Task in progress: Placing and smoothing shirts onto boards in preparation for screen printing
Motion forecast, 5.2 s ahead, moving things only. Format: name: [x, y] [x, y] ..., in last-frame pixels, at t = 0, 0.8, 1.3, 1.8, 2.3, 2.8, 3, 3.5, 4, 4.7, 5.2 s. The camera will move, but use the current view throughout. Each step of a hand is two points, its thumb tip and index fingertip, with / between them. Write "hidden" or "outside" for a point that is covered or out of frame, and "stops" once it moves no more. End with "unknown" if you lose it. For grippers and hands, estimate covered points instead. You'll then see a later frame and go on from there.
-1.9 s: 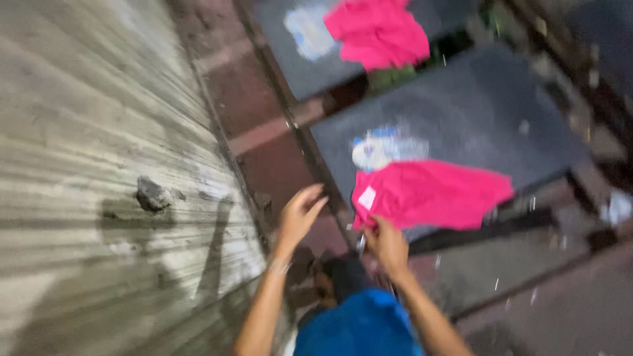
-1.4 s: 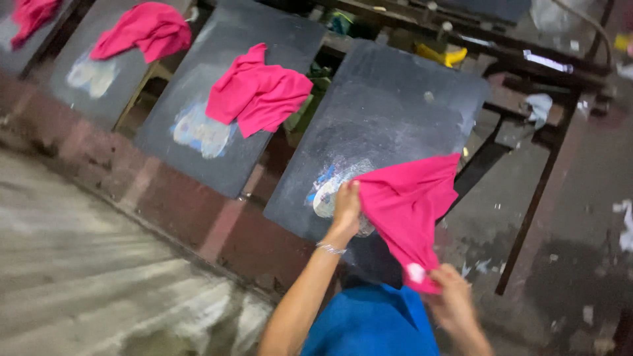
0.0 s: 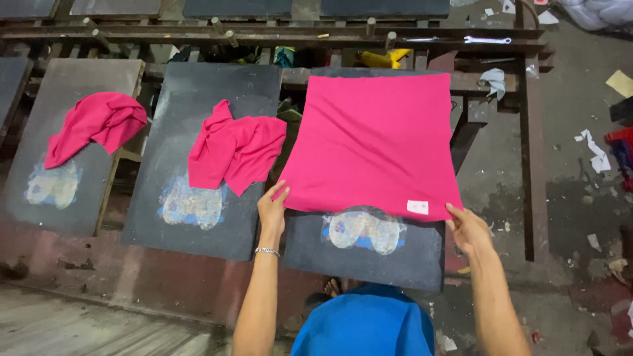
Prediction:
pink shirt with white tag: [374, 146] [367, 206] [372, 206] [371, 209] [373, 202] stops
pink shirt panel: [235, 148] [235, 148] [235, 148] [235, 148] [235, 148] [235, 148] [235, 148] [235, 148] [235, 148] [239, 147] [211, 186]
left hand: [290, 188]/[283, 179] [275, 268]/[266, 246] [290, 207]/[287, 201] [296, 130]/[293, 131] [304, 125]/[292, 116] [336, 262]/[324, 236] [310, 296]/[301, 267] [259, 330]/[255, 304] [218, 305]/[222, 289] [204, 134]/[194, 123] [143, 120]/[150, 122]
right hand: [446, 201]/[451, 204] [445, 288]/[450, 300] [454, 222]/[447, 228] [467, 136]/[467, 139] [457, 123]/[475, 116] [314, 219]/[329, 194] [303, 239]/[310, 212] [286, 247]/[300, 218] [256, 251]/[277, 228] [205, 176]/[219, 182] [242, 211]/[244, 213]

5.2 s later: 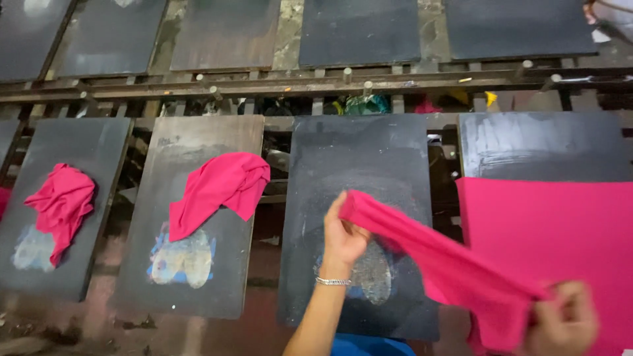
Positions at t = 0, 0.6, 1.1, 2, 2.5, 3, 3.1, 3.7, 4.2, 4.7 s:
pink shirt panel: [450, 269] [408, 106] [361, 181] [363, 253] stops
left hand: [347, 194]/[354, 195] [272, 79]/[273, 76] [286, 226]/[274, 211] [271, 331]/[262, 312] [281, 231]/[284, 230] [282, 174]/[278, 175] [285, 174]/[282, 175] [346, 233]/[343, 212] outside/[260, 326] [168, 333]/[182, 323]
right hand: [535, 307]/[553, 313] [544, 115]/[559, 102] [441, 231]/[445, 227] [450, 334]/[461, 330] [440, 243]/[432, 248] [448, 181]/[449, 186] [443, 177]/[444, 182] [355, 220]/[374, 199] [292, 295]/[298, 271] [301, 284]/[335, 270]

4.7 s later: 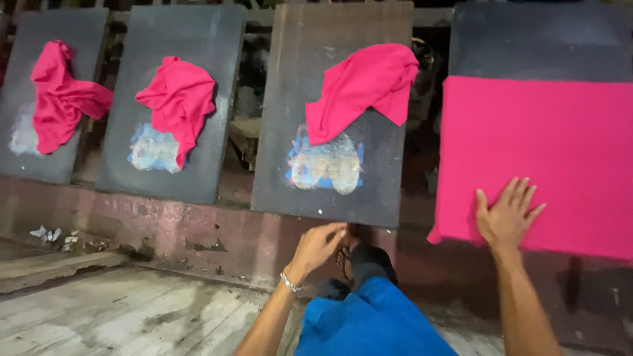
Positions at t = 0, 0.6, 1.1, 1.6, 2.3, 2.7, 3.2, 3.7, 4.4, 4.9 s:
pink shirt panel: [364, 87] [373, 85] [376, 86] [339, 95] outside [338, 68] [334, 102] [332, 147] [335, 153] [336, 157]
left hand: [343, 233]/[346, 226] [348, 69]/[341, 62] [340, 64]/[349, 80] [266, 61]/[269, 54] outside [260, 115]/[252, 105] [245, 156]/[242, 151] [237, 210]/[234, 198] [243, 147]/[245, 145] [255, 70]/[254, 73]
right hand: [480, 193]/[518, 180] [472, 179]/[515, 179] [358, 105]/[320, 112] [425, 65]/[409, 72] [420, 2]/outside [403, 101]/[413, 110] [416, 159]/[422, 163] [414, 211]/[415, 213] [407, 155]/[401, 165] [428, 84]/[426, 94]

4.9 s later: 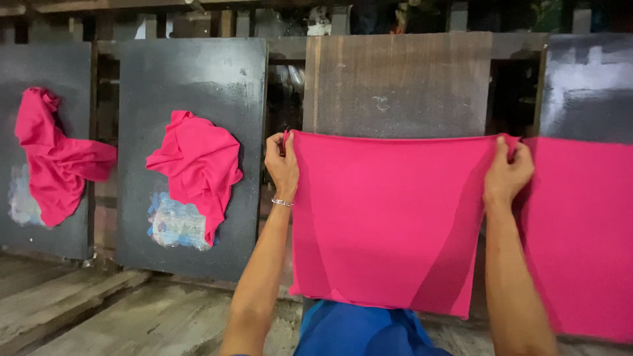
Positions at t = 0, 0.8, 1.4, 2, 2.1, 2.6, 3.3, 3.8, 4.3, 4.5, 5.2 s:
pink shirt panel: [198, 165] [198, 165] [198, 165] [198, 165] [198, 165] [203, 168] [194, 198] [184, 180] [16, 67] [130, 92] [191, 185]
left hand: [290, 136]/[287, 137] [362, 248]/[361, 221] [226, 346]/[220, 322] [192, 341]/[187, 324] [176, 327]/[175, 313] [168, 171]/[160, 157] [176, 184]/[168, 172] [59, 133]/[68, 130] outside [31, 134]/[24, 142] [106, 247]/[103, 232]
right hand: [504, 139]/[502, 150] [372, 207]/[402, 178] [333, 246]/[378, 230] [321, 275]/[358, 265] [323, 267]/[362, 261] [182, 205]/[193, 201] [145, 236]/[154, 246] [215, 167]/[268, 160] [129, 52]/[136, 53] [208, 136]/[249, 117] [261, 254]/[272, 255]

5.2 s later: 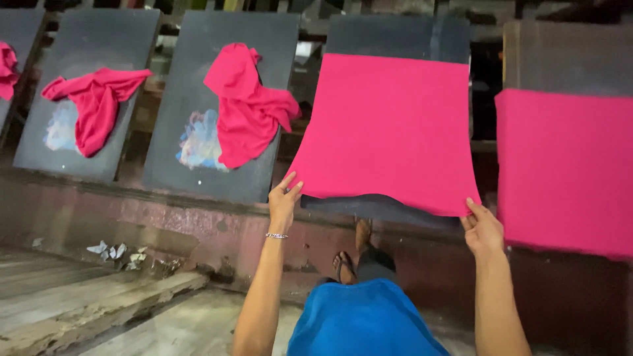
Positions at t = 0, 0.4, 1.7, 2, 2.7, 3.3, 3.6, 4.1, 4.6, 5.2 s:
pink shirt panel: [388, 133] [387, 155] [385, 166] [384, 154] stops
pink shirt panel: [245, 104] [245, 104] [245, 104] [245, 104] [245, 104] [245, 104] [245, 104] [248, 105] [224, 112] [215, 103]
left hand: [302, 183]/[294, 171] [300, 208]/[291, 195] [315, 75]/[315, 73] [358, 119]/[358, 98] [299, 231]/[291, 203] [225, 270]/[221, 254] [217, 231]/[225, 224] [217, 95]/[215, 70] [167, 108]/[169, 105] [139, 61]/[130, 64]
right hand: [467, 196]/[472, 201] [470, 221]/[476, 226] [475, 80]/[474, 81] [405, 102]/[424, 79] [333, 160]/[365, 140] [332, 157]/[366, 149] [319, 181]/[349, 160] [275, 174]/[311, 168] [189, 108]/[196, 107] [255, 123]/[248, 141]

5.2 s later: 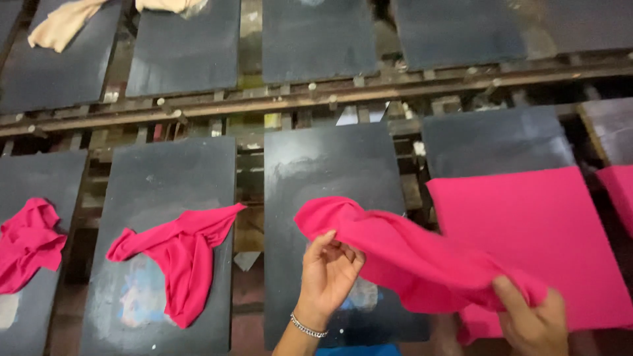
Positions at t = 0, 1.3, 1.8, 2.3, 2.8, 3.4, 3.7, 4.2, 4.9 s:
pink shirt panel: [415, 257] [338, 195] [343, 246] [346, 256] [346, 256] [347, 260] [346, 253] stops
left hand: [335, 233]/[328, 239] [262, 250]/[257, 241] [257, 327]/[250, 310] [263, 349]/[256, 332] [259, 215]/[270, 220] [261, 192]/[259, 193] [299, 206]/[289, 194] [313, 325]/[298, 295] outside
right hand: [496, 283]/[507, 312] [416, 240]/[417, 237] [433, 309]/[435, 311] [440, 329]/[438, 331] [409, 205]/[404, 214] [411, 177]/[414, 179] [377, 189]/[392, 175] [292, 284]/[307, 254] [287, 294]/[319, 274]

